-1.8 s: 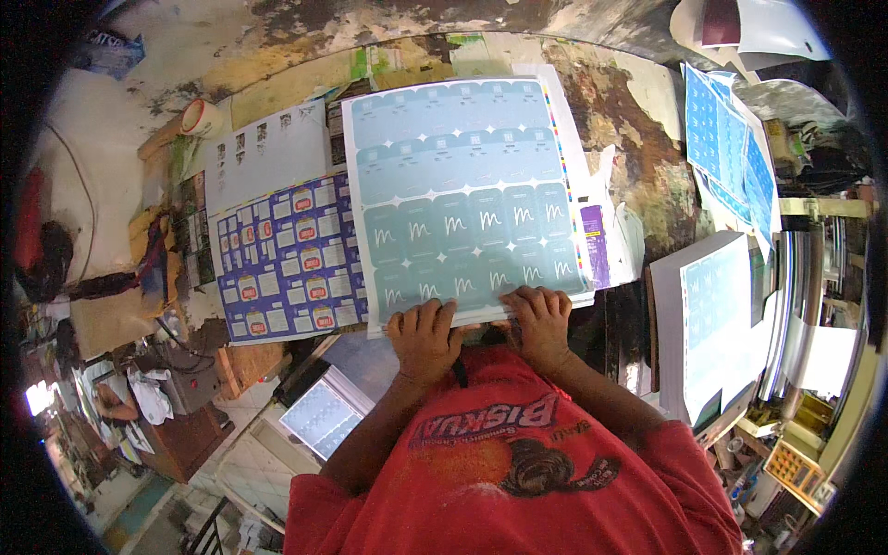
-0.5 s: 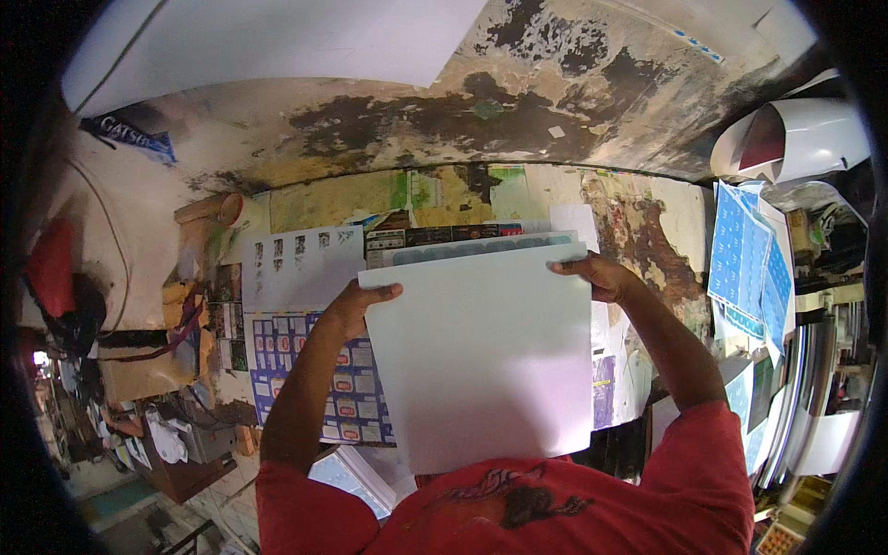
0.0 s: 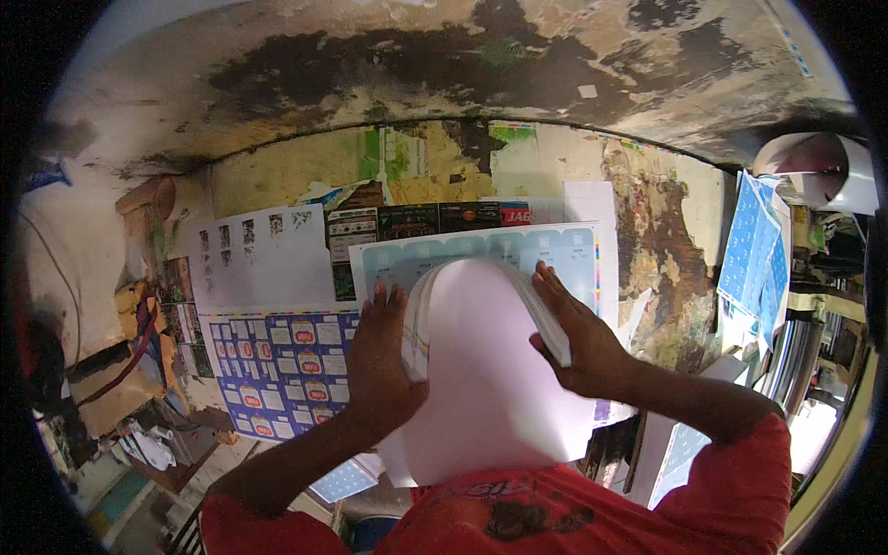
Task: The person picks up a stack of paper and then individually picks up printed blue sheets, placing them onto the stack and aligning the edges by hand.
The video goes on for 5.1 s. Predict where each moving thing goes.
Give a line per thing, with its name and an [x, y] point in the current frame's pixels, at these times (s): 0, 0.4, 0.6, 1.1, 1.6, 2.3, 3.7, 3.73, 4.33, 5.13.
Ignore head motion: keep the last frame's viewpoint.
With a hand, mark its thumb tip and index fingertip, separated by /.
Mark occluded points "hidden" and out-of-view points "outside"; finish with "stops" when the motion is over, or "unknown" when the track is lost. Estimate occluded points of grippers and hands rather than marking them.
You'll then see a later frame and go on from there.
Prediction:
stack of light blue printed sheets: [486, 368] [481, 364] [482, 368] [474, 362] [480, 377] [469, 338] [466, 388] [466, 379] [466, 362] [466, 372]
left hand: [431, 355]/[397, 293] [414, 351]/[395, 295] [405, 320]/[373, 274] [468, 468]/[468, 454] [473, 490]/[462, 480] [468, 428]/[436, 424] [434, 287]/[382, 285] [436, 275]/[387, 278] [369, 288]/[361, 267] [378, 303]/[349, 266]
right hand: [535, 343]/[542, 276] [545, 334]/[547, 266] [550, 302]/[557, 256] [515, 468]/[520, 449] [531, 468]/[542, 459] [505, 426]/[539, 416] [498, 298]/[547, 287] [490, 286]/[536, 277] [559, 266]/[545, 250] [553, 284]/[551, 252]

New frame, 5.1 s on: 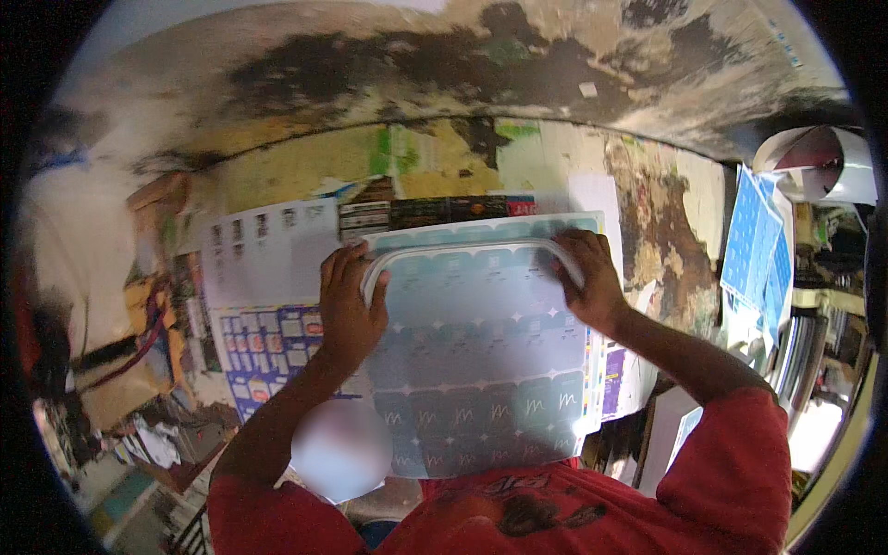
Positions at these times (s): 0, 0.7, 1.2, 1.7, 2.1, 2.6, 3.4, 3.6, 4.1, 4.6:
stack of light blue printed sheets: [475, 361] [456, 365] [494, 411] [536, 332] [708, 459] [702, 440] [694, 479] stops
stack of light blue printed sheets: [479, 230] [479, 230] [479, 230] [479, 230] [479, 230] [479, 230] [479, 230] [479, 230] [493, 313] [494, 309]
left hand: [387, 290]/[359, 253] [451, 434]/[440, 413] [356, 497]/[337, 467] [367, 403]/[309, 362] [708, 391]/[691, 365] [694, 419]/[723, 365] [656, 423]/[705, 396] [593, 428]/[598, 397] [419, 440]/[399, 418] [408, 424]/[394, 412]
right hand: [558, 270]/[556, 239] [472, 249]/[472, 206] [673, 339]/[697, 295] [671, 414]/[669, 364] [710, 479]/[694, 473] [695, 479]/[675, 484] [726, 466]/[748, 447] [735, 458]/[746, 445] [576, 413]/[593, 395] [591, 403]/[600, 393]

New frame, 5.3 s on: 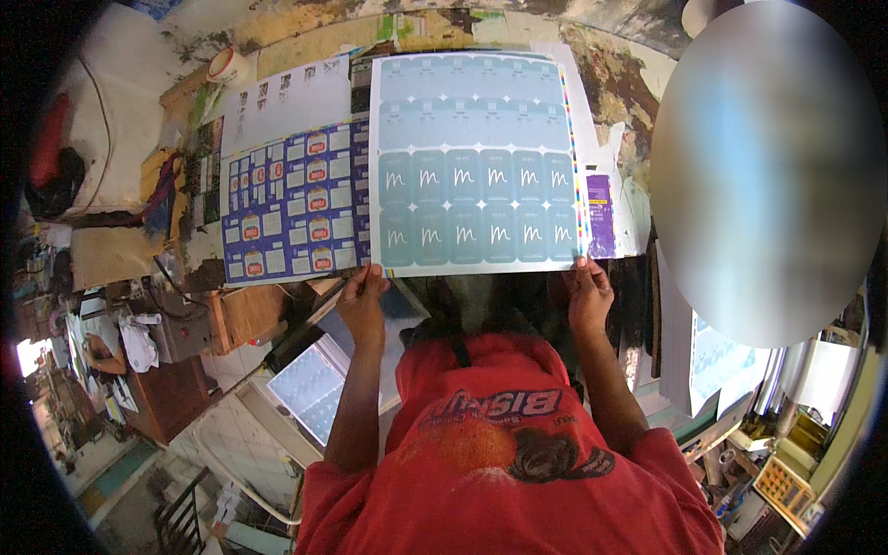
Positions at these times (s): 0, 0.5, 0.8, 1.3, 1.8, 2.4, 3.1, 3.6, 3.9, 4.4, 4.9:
stack of light blue printed sheets: [477, 160] [480, 160] [488, 142] [476, 137] [473, 138] [477, 147] stops
left hand: [382, 269]/[370, 261] [469, 268]/[470, 249] [480, 246]/[474, 223] [474, 238]/[453, 225] [477, 221]/[452, 213] [443, 462]/[437, 448] [453, 456]/[457, 444] [433, 374]/[431, 352] [451, 409]/[452, 404] [433, 389]/[432, 384] [411, 385]/[408, 376]
right hand: [586, 261]/[582, 262] [567, 262]/[602, 240] [511, 244]/[532, 212] [507, 237]/[520, 222] [509, 225]/[522, 213] [598, 361]/[592, 365] [595, 352]/[588, 357] [544, 301]/[540, 306] [508, 270]/[506, 276] [497, 266]/[496, 273] [497, 270]/[495, 276]

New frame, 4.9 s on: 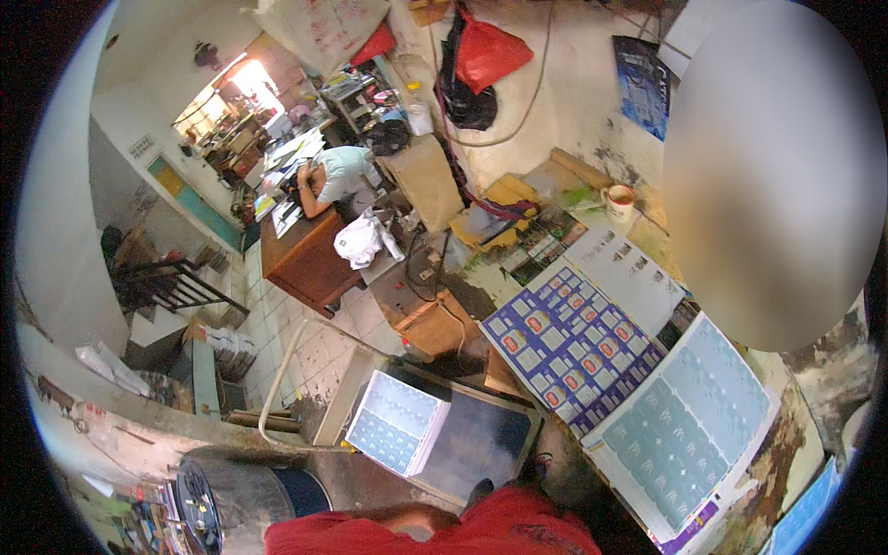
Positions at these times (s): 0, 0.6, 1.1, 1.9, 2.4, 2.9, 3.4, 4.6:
stack of light blue printed sheets: [683, 423] [683, 423] [681, 418] [766, 386] [667, 442] [690, 435] [688, 432] [724, 404]
left hand: [476, 504]/[479, 498] [578, 445]/[581, 420] [563, 441]/[580, 424] [778, 286]/[753, 281] [677, 330]/[665, 339] [684, 331]/[670, 333] [688, 360]/[680, 353] [668, 383]/[673, 367]
right hand: [613, 502]/[606, 504] [644, 552]/[654, 552] [656, 538]/[673, 522] unknown

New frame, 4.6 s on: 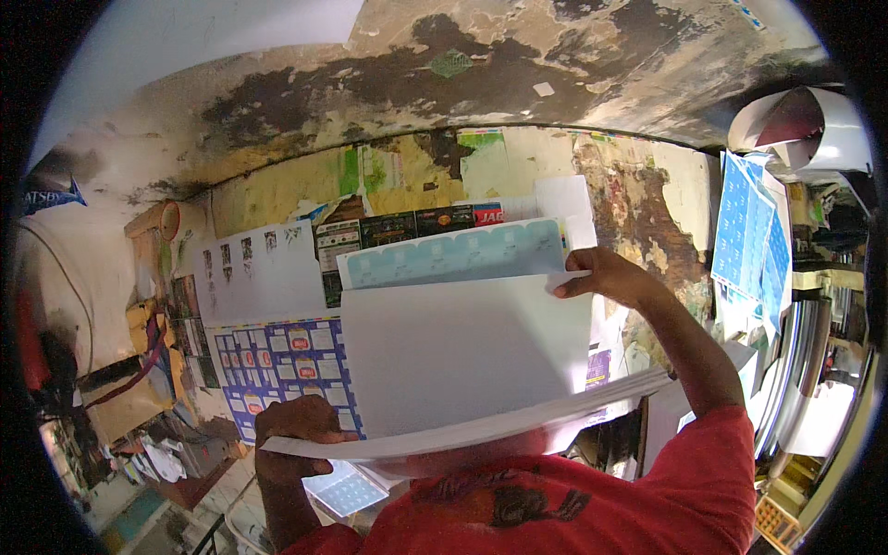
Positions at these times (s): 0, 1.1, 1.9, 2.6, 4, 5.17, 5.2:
stack of light blue printed sheets: [465, 364] [445, 374] [447, 378] [465, 380] [462, 374] [452, 387] [454, 378]
left hand: [341, 467]/[334, 431] [342, 498]/[345, 469] [329, 331]/[323, 321] [380, 351]/[377, 299] [413, 483]/[382, 456] [449, 469]/[421, 449] [446, 457]/[416, 437]
right hand: [557, 298]/[566, 283] [521, 323]/[506, 274] [619, 445]/[600, 405] [637, 459]/[606, 428] [563, 459]/[591, 417] [508, 455]/[525, 442] [506, 446]/[528, 431]

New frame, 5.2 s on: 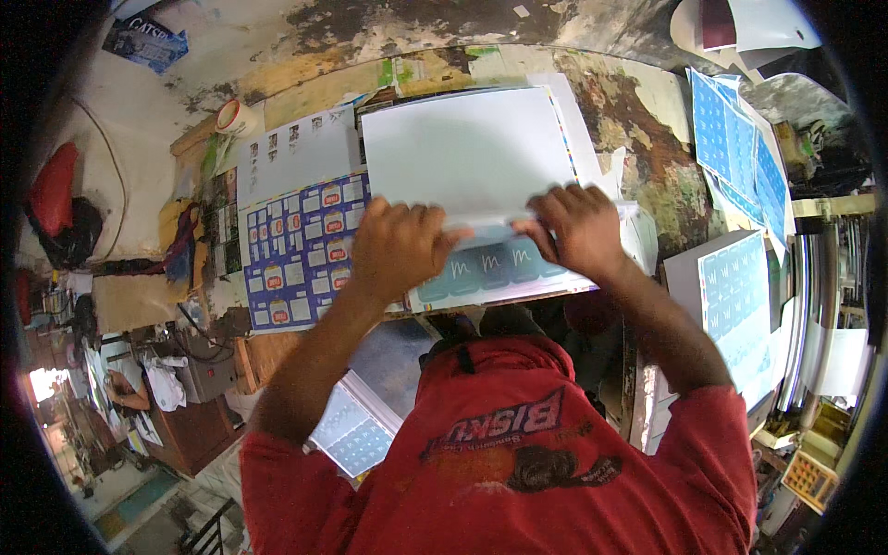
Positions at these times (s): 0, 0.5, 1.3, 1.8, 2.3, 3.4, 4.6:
stack of light blue printed sheets: [469, 183] [461, 174] [460, 170] [444, 129] [472, 200] [472, 182] [425, 178]
left hand: [464, 232]/[434, 222] [461, 246]/[433, 260] [458, 236]/[432, 254] [401, 12]/[351, 83] [381, 119]/[376, 148] [412, 164]/[388, 128] [291, 268]/[274, 265]
right hand: [522, 224]/[540, 210] [493, 241]/[528, 240] [493, 232]/[525, 236] outside/[531, 49] [532, 107]/[544, 124] [539, 160]/[530, 116] [580, 176]/[584, 129]

